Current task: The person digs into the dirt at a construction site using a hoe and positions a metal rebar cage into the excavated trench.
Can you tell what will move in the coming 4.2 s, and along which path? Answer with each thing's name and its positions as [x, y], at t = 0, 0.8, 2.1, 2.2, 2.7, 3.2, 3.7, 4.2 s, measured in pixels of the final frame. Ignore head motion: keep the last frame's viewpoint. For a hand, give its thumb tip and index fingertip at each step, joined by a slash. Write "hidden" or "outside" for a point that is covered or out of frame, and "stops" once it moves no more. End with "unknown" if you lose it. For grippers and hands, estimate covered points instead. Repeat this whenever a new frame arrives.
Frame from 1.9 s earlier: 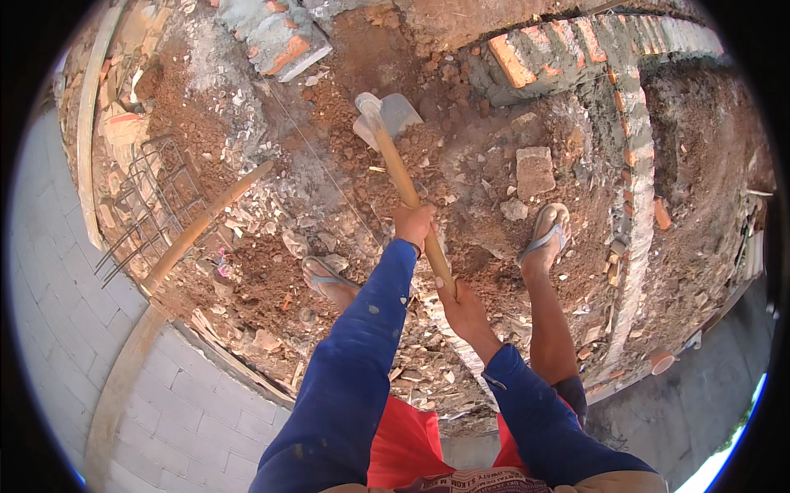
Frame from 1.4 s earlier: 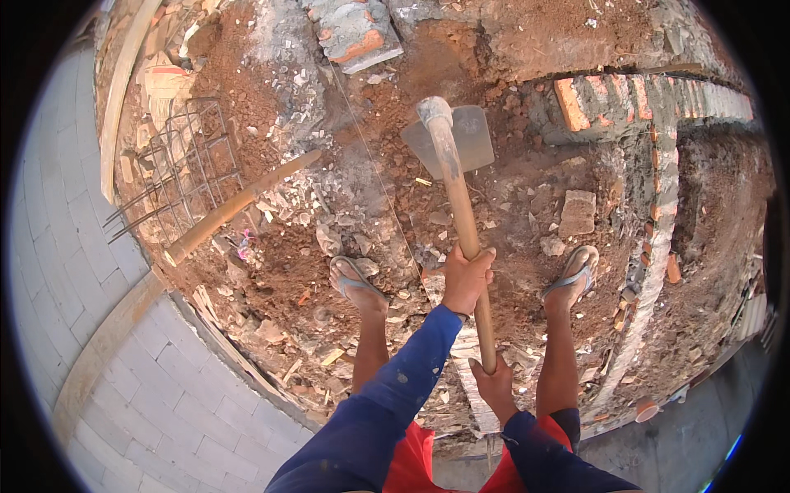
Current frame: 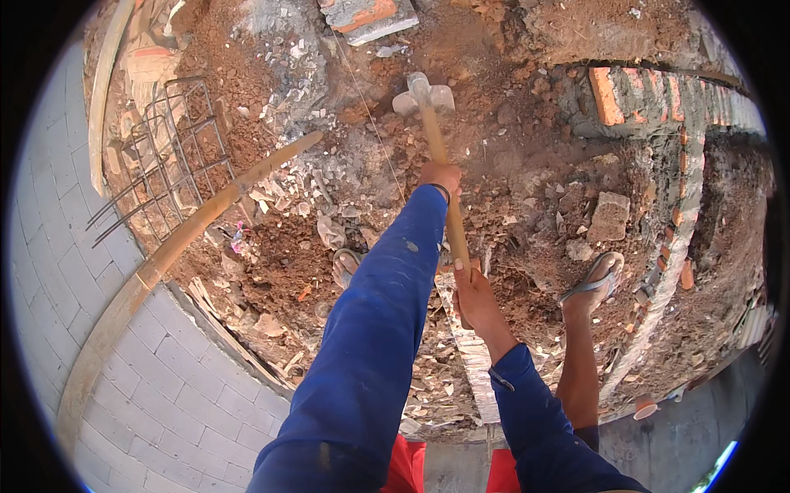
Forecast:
wooden-handled hoe with wide metal blade: [436, 142] [456, 138] [451, 159] [451, 164] [470, 254] [433, 114] [485, 141] [500, 303]
left hand: [451, 169]/[446, 173] [493, 239]/[484, 233] [455, 175]/[452, 179] [453, 186]/[450, 190] [494, 310]/[484, 309] [499, 196]/[481, 194] [480, 158]/[478, 158] [510, 361]/[497, 356]
right hand: [455, 262]/[451, 282] [459, 314]/[466, 311] [461, 284]/[466, 297] [460, 294]/[465, 308] [476, 415]/[489, 410] [478, 302]/[491, 295] [491, 275]/[504, 271] [478, 446]/[488, 445]

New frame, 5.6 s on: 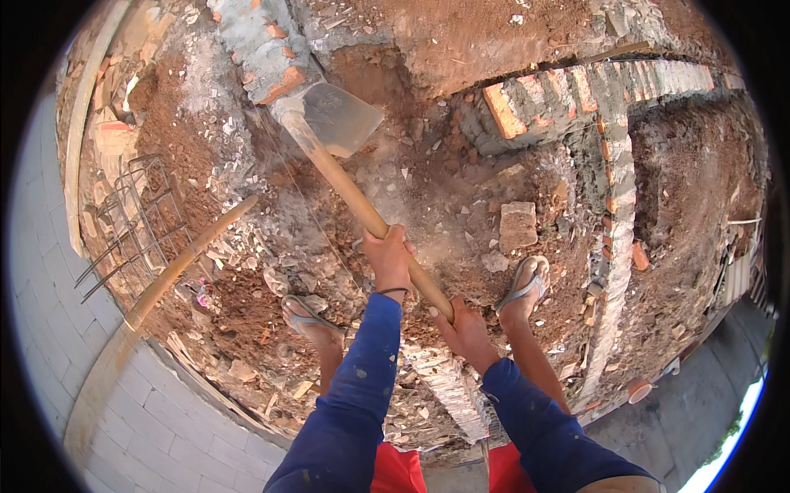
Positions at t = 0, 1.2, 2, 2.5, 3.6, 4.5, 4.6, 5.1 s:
wooden-handled hoe with wide metal blade: [343, 182] [300, 346] [250, 378] [240, 387] stops
metal rebar cage: [138, 219] [138, 219] [138, 219] [145, 230] [147, 303] [355, 327] [376, 267] [375, 170]
left hand: [406, 223]/[394, 224] [330, 398]/[325, 395] [258, 425]/[249, 413] [137, 311]/[139, 308] [148, 343]/[154, 350] [338, 400]/[349, 400] [363, 337]/[373, 340] [366, 219]/[374, 226]
right hand: [437, 313]/[455, 311] [457, 423]/[459, 424] [227, 327]/[246, 314] [304, 334]/[320, 314] [170, 309]/[182, 309] [469, 348]/[467, 364] [498, 280]/[493, 305] [465, 159]/[470, 189]

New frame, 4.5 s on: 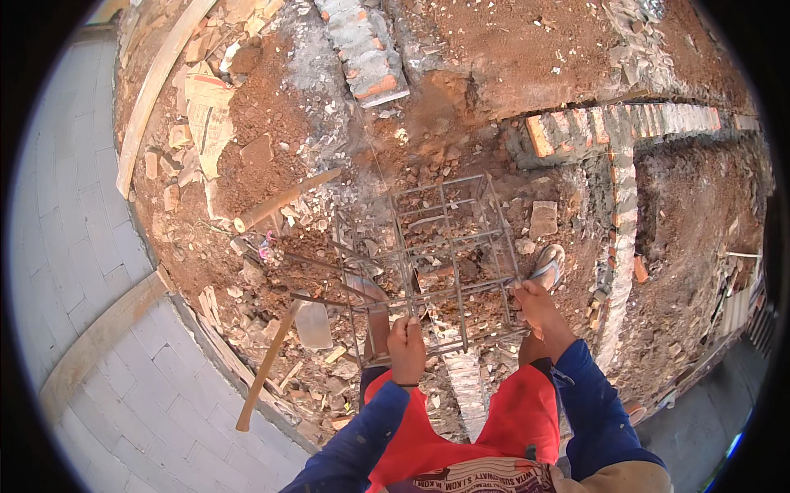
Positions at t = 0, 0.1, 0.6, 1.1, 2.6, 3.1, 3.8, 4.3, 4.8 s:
metal rebar cage: [430, 265] [444, 229] [438, 167] [430, 159] [428, 157] stops
left hand: [412, 319]/[417, 323] [437, 271]/[441, 277] [437, 197]/[441, 203] [430, 187]/[435, 192] [425, 181]/[429, 184] stops
right hand: [514, 282]/[511, 295] [533, 238]/[528, 257] [511, 165]/[511, 187] [499, 152]/[502, 173] [489, 149]/[491, 166] [489, 149]/[491, 166] [487, 150]/[490, 168] stops

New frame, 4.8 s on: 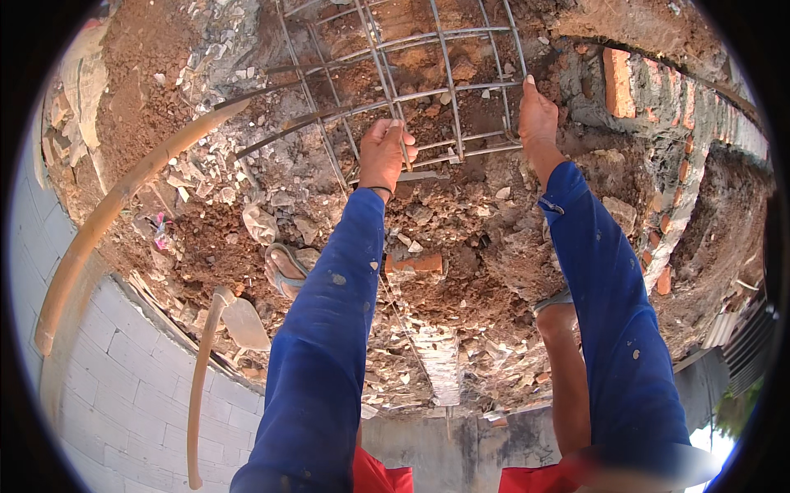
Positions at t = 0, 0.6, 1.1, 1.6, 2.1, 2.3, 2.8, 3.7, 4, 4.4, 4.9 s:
wooden-handled hoe with wide metal blade: [204, 355] [204, 355] [204, 355] [204, 355] [204, 355] [204, 355] [204, 355] [223, 484] outside [232, 332] [493, 165]
metal rebar cage: [401, 71] [437, 107] [534, 264] [279, 402] [126, 328] [127, 277] [133, 269] stops
left hand: [394, 120]/[404, 125] [422, 164]/[431, 181] [458, 401]/[454, 416] [247, 458]/[258, 453] [118, 356]/[123, 365] [111, 318]/[114, 321] [187, 357]/[184, 345] outside outside/[208, 492] [329, 468]/[269, 399] [527, 229]/[509, 220]
right hand: [524, 75]/[517, 107] [601, 137]/[593, 180] [654, 392]/[638, 409] [425, 469]/[425, 457] [454, 432]/[452, 428] [463, 416]/[469, 412] [395, 423]/[408, 419] outside outside [378, 489]/[399, 478] [472, 337]/[480, 328]

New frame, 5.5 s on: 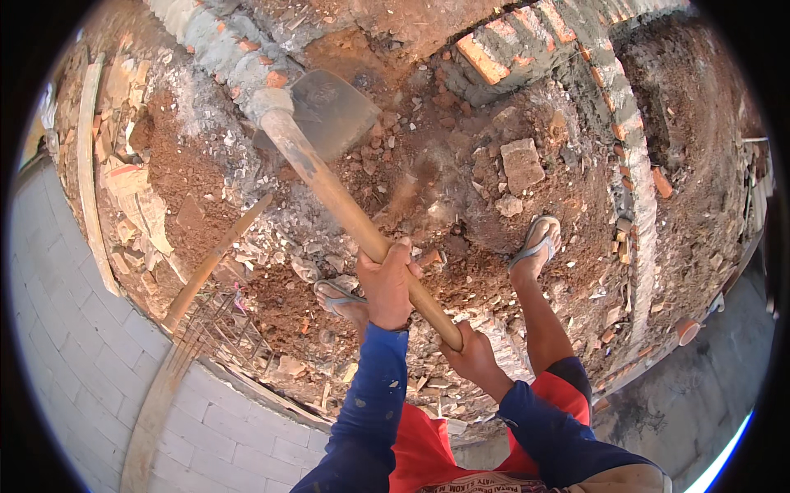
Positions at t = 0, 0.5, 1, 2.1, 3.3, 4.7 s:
wooden-handled hoe with wide metal blade: [331, 191] [390, 162] [239, 155] [270, 122] [390, 156] [287, 116]
left hand: [402, 236]/[389, 237] [421, 173]/[418, 178] [368, 154]/[352, 158] [370, 126]/[360, 131] [408, 166]/[404, 168] [378, 128]/[371, 133]
right hand: [437, 337]/[450, 329] [448, 279]/[457, 272] [430, 237]/[438, 230] [431, 210]/[439, 202] [402, 266]/[412, 260] [433, 212]/[439, 205]

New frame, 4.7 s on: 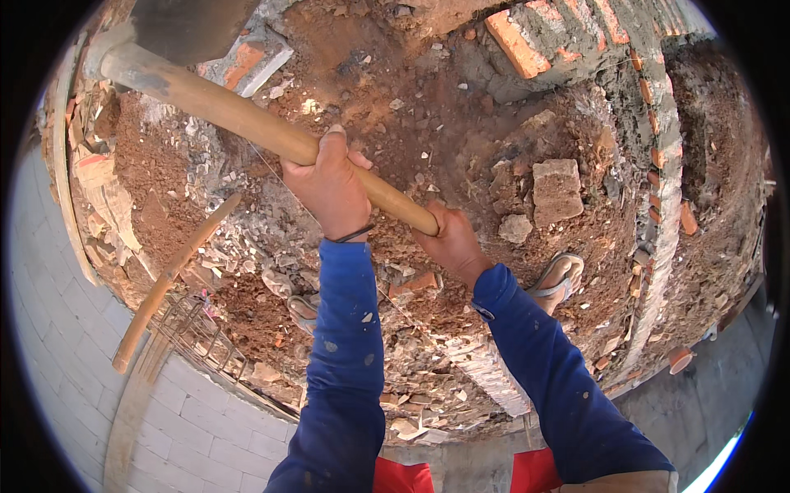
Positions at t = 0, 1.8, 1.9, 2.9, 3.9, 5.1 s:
wooden-handled hoe with wide metal blade: [235, 113] [216, 203] [189, 187] [371, 154] [402, 215] [182, 129]
left hand: [350, 134]/[340, 140] [332, 291]/[315, 291] [307, 258]/[292, 260] [419, 191]/[408, 189] [463, 288]/[453, 292] [324, 146]/[315, 156]
right hand: [423, 244]/[431, 235] [399, 373]/[418, 358] [387, 349]/[406, 332] [428, 282]/[434, 295] [463, 382]/[461, 391] [374, 221]/[388, 210]

